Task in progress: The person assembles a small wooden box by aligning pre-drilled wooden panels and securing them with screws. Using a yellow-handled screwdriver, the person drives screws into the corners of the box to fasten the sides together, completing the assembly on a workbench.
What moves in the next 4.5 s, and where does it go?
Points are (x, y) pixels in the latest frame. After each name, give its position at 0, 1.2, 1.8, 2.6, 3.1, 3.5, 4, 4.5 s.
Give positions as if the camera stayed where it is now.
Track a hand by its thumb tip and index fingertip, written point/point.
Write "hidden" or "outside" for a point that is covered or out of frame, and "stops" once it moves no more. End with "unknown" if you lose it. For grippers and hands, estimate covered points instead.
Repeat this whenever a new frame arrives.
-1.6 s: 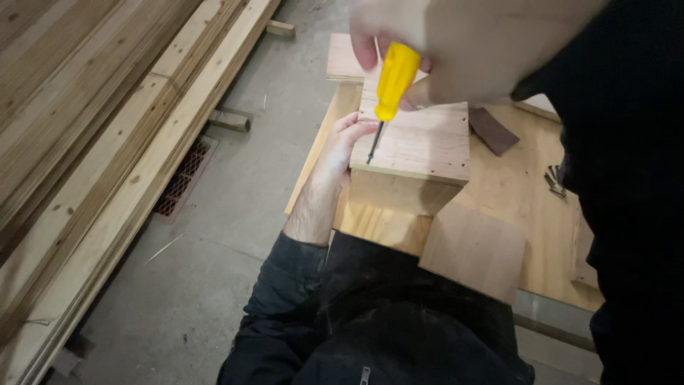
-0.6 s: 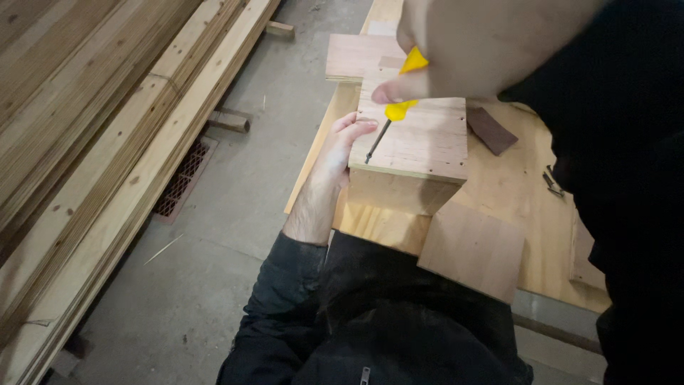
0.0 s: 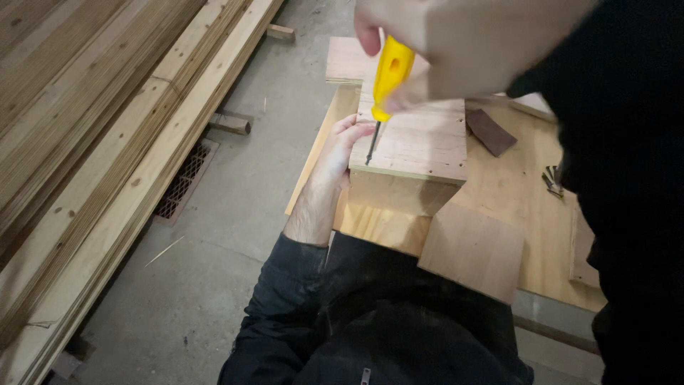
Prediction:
yellow-handled screwdriver: (386, 96) (390, 101) (386, 100) (386, 100) (387, 99) (388, 96) (381, 95) (383, 111)
left hand: (374, 128)/(379, 122) (374, 126)/(367, 117) (373, 129)/(375, 124) (374, 123)/(362, 115) (372, 129)/(377, 122) stops
right hand: (391, 101)/(378, 52) (394, 106)/(391, 74) (394, 109)/(381, 79) unknown

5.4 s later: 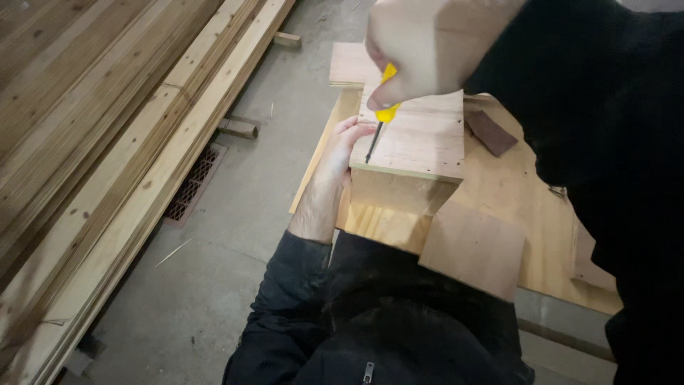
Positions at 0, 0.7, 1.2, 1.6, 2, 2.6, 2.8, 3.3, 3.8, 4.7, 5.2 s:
left hand: (375, 129)/(377, 125) (374, 129)/(376, 128) (374, 129)/(375, 127) (374, 130)/(374, 129) (377, 126)/(366, 118) (376, 124)/(364, 116) (375, 123)/(364, 114) (373, 131)/(375, 128) (371, 130)/(374, 127) (375, 131)/(376, 127) (378, 129)/(381, 124)
right hand: (372, 103)/(403, 75) (371, 100)/(394, 82) (404, 94)/(385, 83) (376, 107)/(402, 76) (396, 110)/(392, 89) (385, 108)/(412, 81) (395, 116)/(371, 84) (362, 91)/(416, 74) (377, 106)/(411, 80) (404, 101)/(386, 82) (370, 104)/(429, 77)

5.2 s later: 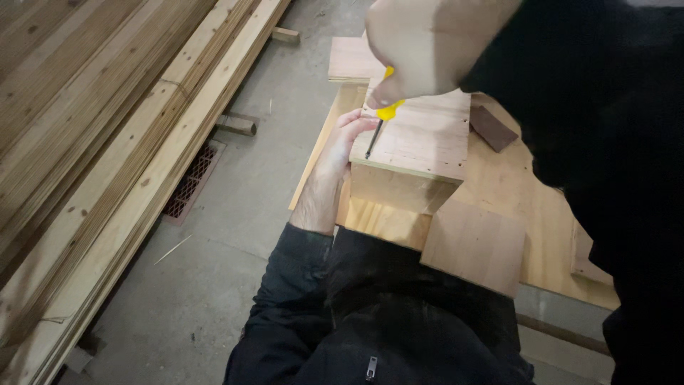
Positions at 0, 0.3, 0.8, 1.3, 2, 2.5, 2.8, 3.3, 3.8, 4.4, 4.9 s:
yellow-handled screwdriver: (387, 109) (385, 104) (385, 109) (385, 97) (387, 93) (386, 103) (379, 99) (391, 107) (383, 103) (392, 107) (389, 108)
right hand: (370, 98)/(430, 70) (406, 87)/(378, 80) (374, 100)/(400, 76) (398, 101)/(391, 79) (400, 94)/(382, 75) (368, 101)/(385, 61) (401, 96)/(382, 84) (378, 100)/(428, 66) (397, 101)/(378, 91) (381, 108)/(402, 66) (376, 92)/(413, 76)

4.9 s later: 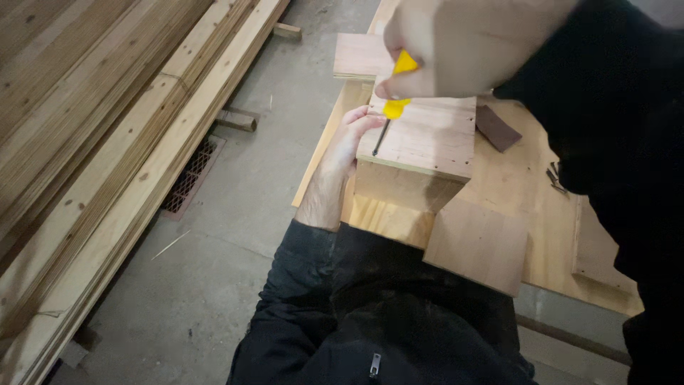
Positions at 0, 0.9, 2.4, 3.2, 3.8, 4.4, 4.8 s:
right hand: (384, 88)/(422, 73) (394, 89)/(408, 54) (407, 103)/(392, 87) (397, 95)/(388, 79) (399, 105)/(379, 76) (392, 96)/(410, 70) (393, 104)/(401, 77)

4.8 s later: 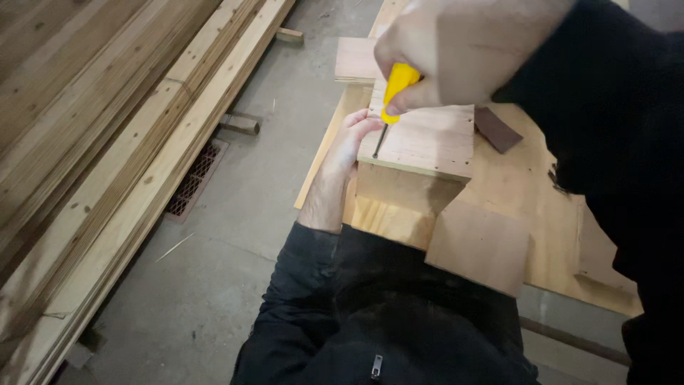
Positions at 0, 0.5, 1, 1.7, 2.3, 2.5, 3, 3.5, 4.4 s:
yellow-handled screwdriver: (392, 109) (395, 105) (393, 109) (398, 102) (385, 109) (383, 108) (394, 105) (423, 71) (515, 177)
right hand: (393, 108)/(401, 81) (407, 106)/(392, 91) (377, 90)/(395, 68) (423, 99)/(400, 91) (394, 114)/(386, 87) (378, 108)/(390, 84) (381, 96)/(392, 66) (417, 65)/(442, 53) (521, 187)/(527, 174)

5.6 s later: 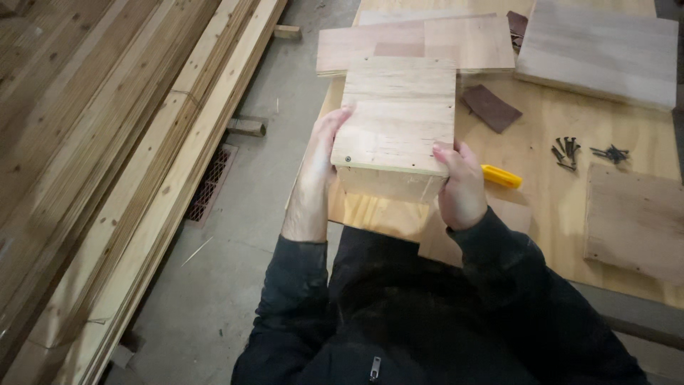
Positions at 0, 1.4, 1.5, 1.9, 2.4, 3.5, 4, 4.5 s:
yellow-handled screwdriver: (494, 174) (494, 174) (494, 174) (494, 174) (494, 174) (496, 49) (336, 109) (337, 108)
left hand: (342, 107)/(346, 109) (360, 172)/(350, 153) (366, 177)/(352, 151) (321, 125)/(355, 131) (351, 121)/(352, 116) (349, 141)/(353, 140) (349, 140)/(358, 130) (350, 140)/(360, 129)
right hand: (434, 143)/(436, 126) (435, 145)/(437, 127) (436, 143)/(437, 126) (434, 141)/(435, 124) (427, 146)/(427, 136) (527, 7)/outside (336, 97)/(359, 86) (335, 97)/(366, 88)

